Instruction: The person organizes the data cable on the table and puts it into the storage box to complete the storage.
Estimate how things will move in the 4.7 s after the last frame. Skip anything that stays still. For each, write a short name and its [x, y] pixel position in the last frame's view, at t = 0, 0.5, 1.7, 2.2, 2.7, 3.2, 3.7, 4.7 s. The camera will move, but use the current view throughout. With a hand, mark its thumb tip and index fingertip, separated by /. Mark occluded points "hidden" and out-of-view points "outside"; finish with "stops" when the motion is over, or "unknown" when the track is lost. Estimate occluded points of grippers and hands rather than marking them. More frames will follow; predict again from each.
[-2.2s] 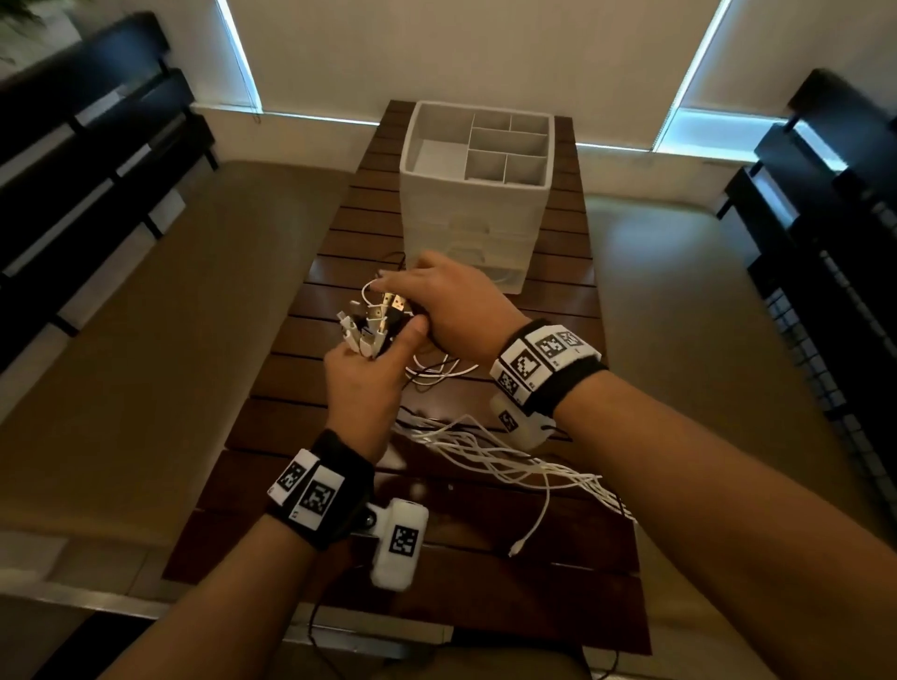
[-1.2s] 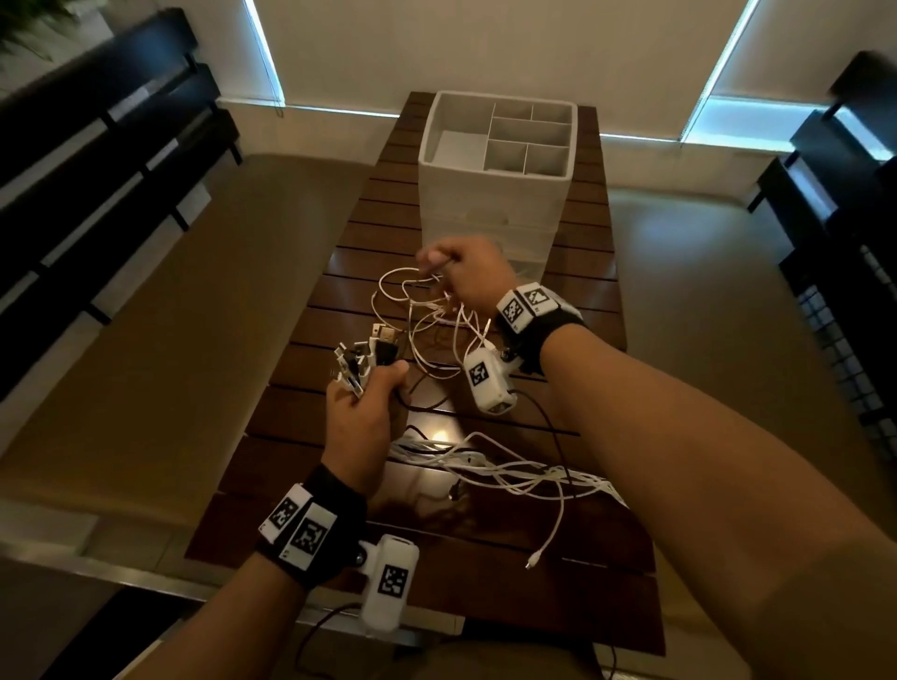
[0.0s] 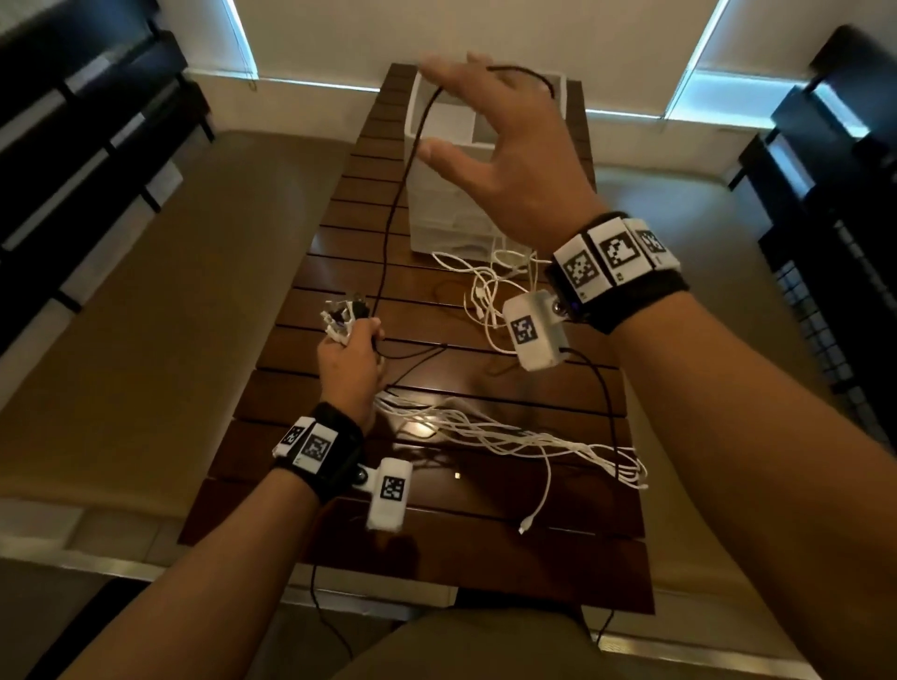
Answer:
bundle of data cables: [469, 428] [470, 430] [470, 438] [454, 446] [451, 424] [396, 394] [422, 388] [434, 391]
black data cable: [416, 140] [396, 122] [466, 244] [474, 325] [481, 398] hidden hidden hidden
left hand: [375, 326]/[376, 340] [380, 328]/[376, 340] [375, 326]/[388, 338] [426, 339]/[426, 371] [357, 301]/[338, 339] [351, 278]/[352, 338] [368, 291]/[338, 329] [335, 281]/[312, 321]
right hand: [425, 145]/[431, 81] [411, 84]/[391, 73] [578, 250]/[596, 266] [429, 396]/[414, 355] [532, 371]/[559, 366] [389, 426]/[386, 355] [436, 406]/[470, 422] [497, 430]/[512, 432]

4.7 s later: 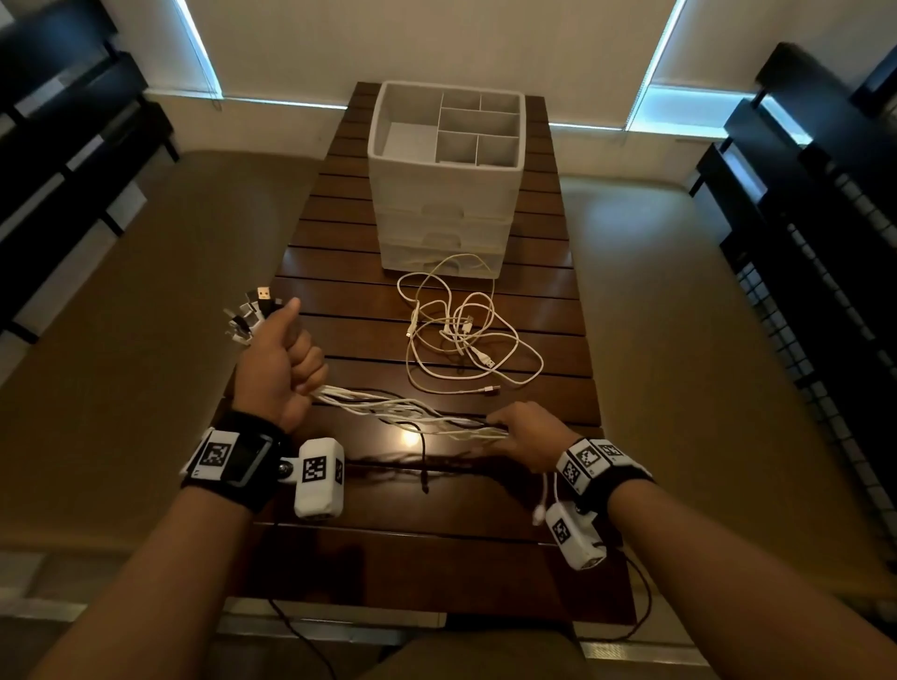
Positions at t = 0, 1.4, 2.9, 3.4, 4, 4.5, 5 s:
bundle of data cables: [406, 412] [405, 403] hidden [400, 413] [425, 461] [425, 419] [432, 451]
white data cable: [462, 332] [412, 355] [461, 322] [439, 314] [398, 280] [369, 306] [413, 274]
left hand: [299, 307]/[276, 350] [382, 298]/[369, 321] unknown
right hand: [473, 448]/[487, 449] [383, 295]/[392, 294] [269, 318]/[321, 345] [402, 378]/[407, 393] [441, 222]/[420, 220] [392, 281]/[370, 272] [462, 197]/[437, 202]

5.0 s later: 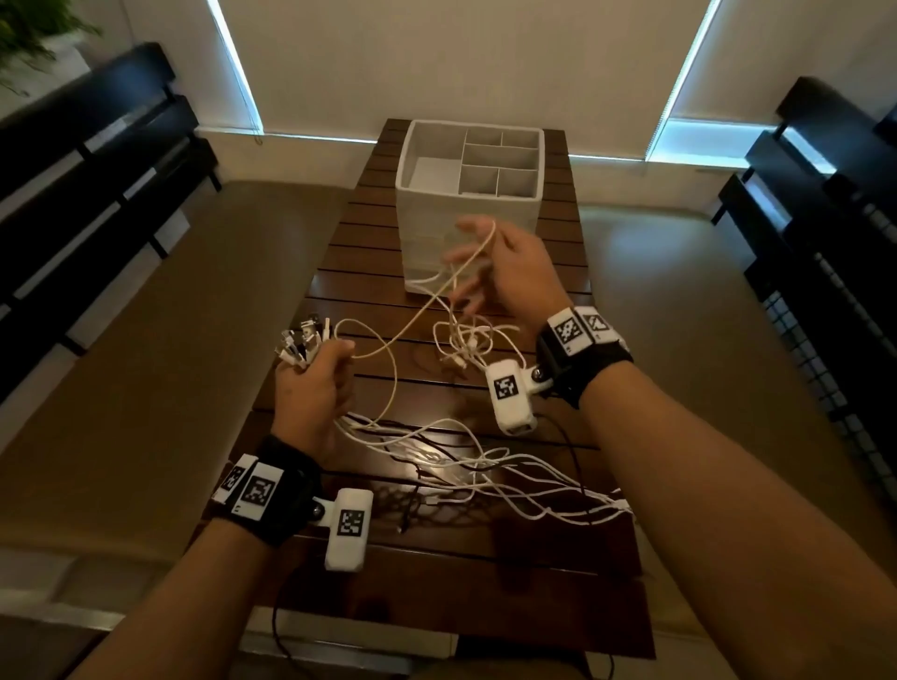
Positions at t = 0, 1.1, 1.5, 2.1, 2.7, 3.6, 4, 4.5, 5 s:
bundle of data cables: [448, 467] [449, 483] [447, 482] [432, 476] [438, 490] [426, 489] [413, 489] [419, 463] [360, 417]
white data cable: [435, 297] [468, 314] [475, 320] [448, 359] [432, 296] [456, 435] [556, 430] [490, 425] hidden
left hand: [350, 348]/[330, 369] [349, 382]/[343, 390] [344, 384]/[332, 398] [312, 371]/[301, 391] [321, 398]/[319, 406] [346, 388]/[334, 403] [379, 363]/[379, 392] [313, 335]/[321, 385] [322, 330]/[288, 376]
right hand: [482, 227]/[459, 231] [483, 252]/[473, 216] [497, 237]/[497, 238] [505, 341]/[511, 343] [445, 243]/[453, 173] [556, 374]/[559, 372] [379, 431]/[385, 398] [527, 443]/[539, 427] [357, 432]/[381, 433]

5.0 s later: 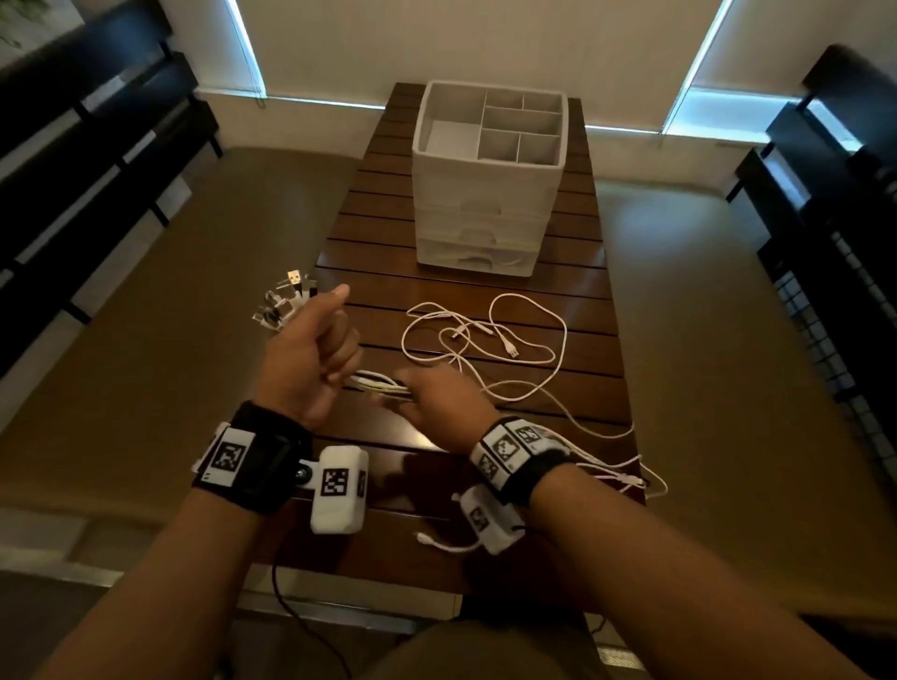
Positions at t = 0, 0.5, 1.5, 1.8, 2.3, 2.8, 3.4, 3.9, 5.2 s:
bundle of data cables: [381, 384] [413, 406] [418, 376] [414, 423] [395, 416] [410, 354] [404, 365] [413, 341] [466, 453]
left hand: [345, 295]/[312, 340] [334, 307]/[307, 337] [347, 282]/[322, 309] [467, 374]/[459, 377] [442, 359]/[425, 378] [393, 357]/[374, 384] [365, 361]/[356, 390] [358, 335]/[360, 359] [383, 350]/[362, 386]
right hand: [377, 400]/[400, 402] [461, 438]/[484, 441] [516, 351]/[516, 354] [455, 357]/[469, 362] [419, 382]/[424, 350] [496, 371]/[509, 375] [554, 392]/[577, 398] [562, 397]/[582, 385] [536, 333]/[522, 331]

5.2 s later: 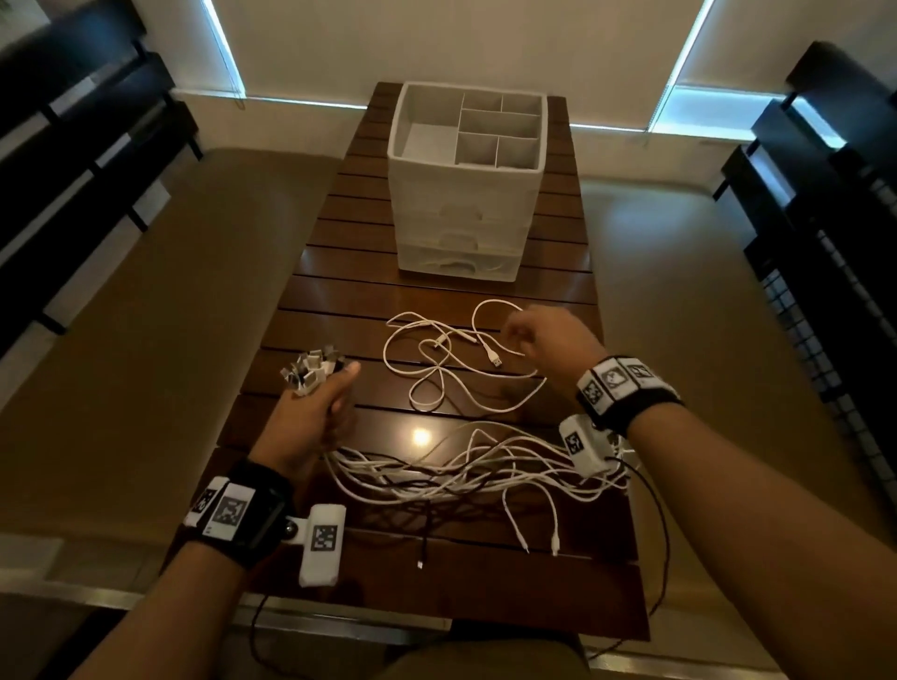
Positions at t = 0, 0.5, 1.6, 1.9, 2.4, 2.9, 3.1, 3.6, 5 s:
bundle of data cables: [442, 474] [437, 467] [418, 448] [417, 453] [420, 457] [408, 440] [409, 446] [439, 487] [440, 485]
thick white data cable: [462, 358] [459, 332] [279, 416] [304, 426] [269, 425] [394, 350] [407, 350] [412, 288] [345, 338]
left hand: [355, 368]/[332, 406] [365, 373]/[342, 406] [412, 357]/[410, 351] [421, 390]/[421, 365] [391, 362]/[403, 368] [344, 323]/[327, 373] [332, 331]/[308, 390] [356, 377]/[323, 412] [354, 365]/[337, 398]
right hand: [517, 344]/[502, 341] [498, 350]/[483, 340] [408, 352]/[409, 348] [400, 367]/[397, 360] [379, 360]/[388, 352] [394, 413]/[403, 404] [401, 416]/[410, 408] [453, 238]/[472, 249] [442, 282]/[433, 277]

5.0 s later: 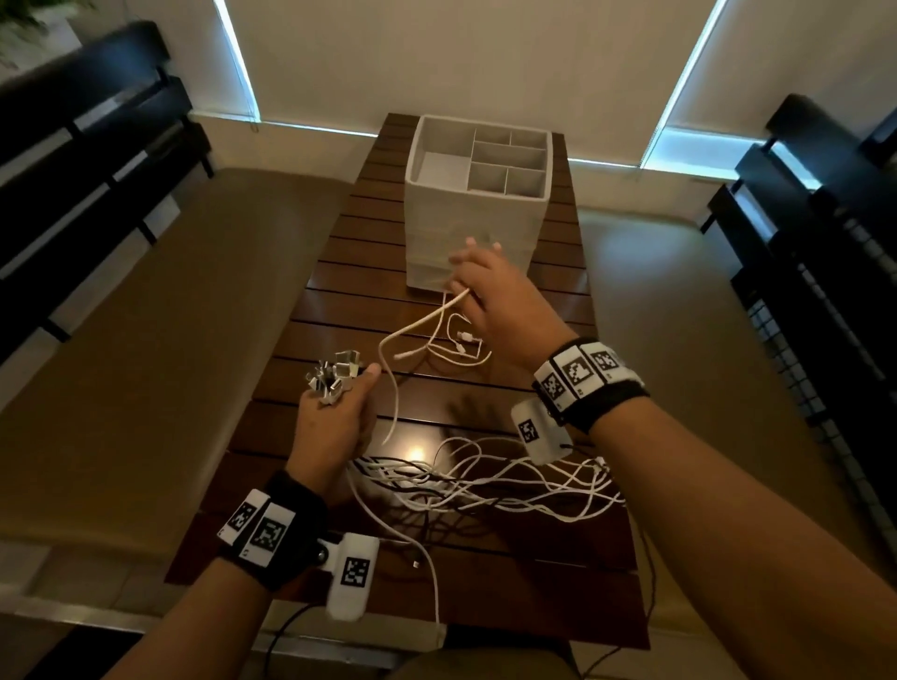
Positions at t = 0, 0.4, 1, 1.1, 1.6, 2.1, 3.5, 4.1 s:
bundle of data cables: [455, 485] [447, 462] [441, 453] [442, 458] [449, 462] [458, 469] [389, 385] [417, 444]
thick white data cable: [421, 322] [398, 322] [410, 344] [424, 335] [447, 313] [438, 293] hidden hidden
left hand: [376, 370]/[361, 399] [419, 351]/[417, 340] [355, 331]/[372, 346] [356, 338]/[370, 352] [370, 343]/[364, 355] [367, 359]/[357, 371] [339, 280]/[318, 348] [339, 325]/[311, 357]
right hand: [458, 296]/[450, 291] [419, 342]/[402, 322] [448, 332]/[443, 333] [446, 294]/[441, 301] [471, 271]/[447, 243] [477, 248]/[478, 251] [391, 402]/[390, 399] [460, 499]/[485, 477]

